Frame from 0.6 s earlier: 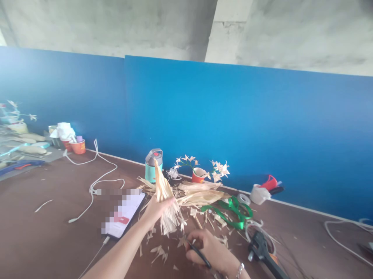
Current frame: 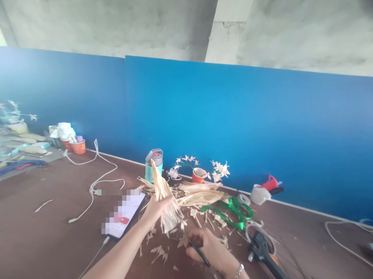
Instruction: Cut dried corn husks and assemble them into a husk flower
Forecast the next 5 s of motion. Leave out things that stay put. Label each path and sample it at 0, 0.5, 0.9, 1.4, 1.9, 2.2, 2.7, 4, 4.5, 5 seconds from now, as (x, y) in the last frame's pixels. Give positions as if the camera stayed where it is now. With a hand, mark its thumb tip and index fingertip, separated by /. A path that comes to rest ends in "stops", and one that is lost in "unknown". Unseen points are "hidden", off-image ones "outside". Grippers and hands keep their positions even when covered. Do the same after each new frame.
right hand: (191, 254)/(189, 252) (188, 251)/(187, 249) (188, 249)/(186, 248) (187, 250)/(186, 249) (187, 250)/(186, 249) (187, 250)/(186, 248) (186, 250)/(187, 247) (184, 243)/(185, 243) (183, 242)/(185, 241) (182, 241)/(185, 240)

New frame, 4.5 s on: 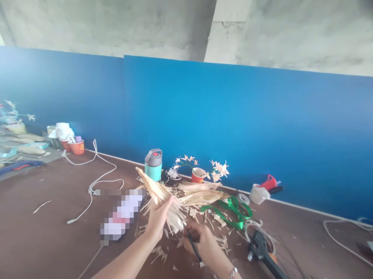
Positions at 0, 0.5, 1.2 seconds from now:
dried corn husk: (163, 198) (162, 198) (155, 191)
left hand: (173, 197)/(173, 194) (172, 198)/(172, 195) (166, 189)/(166, 187)
right hand: (183, 242)/(184, 241) (181, 241)/(184, 240) (191, 250)/(190, 246)

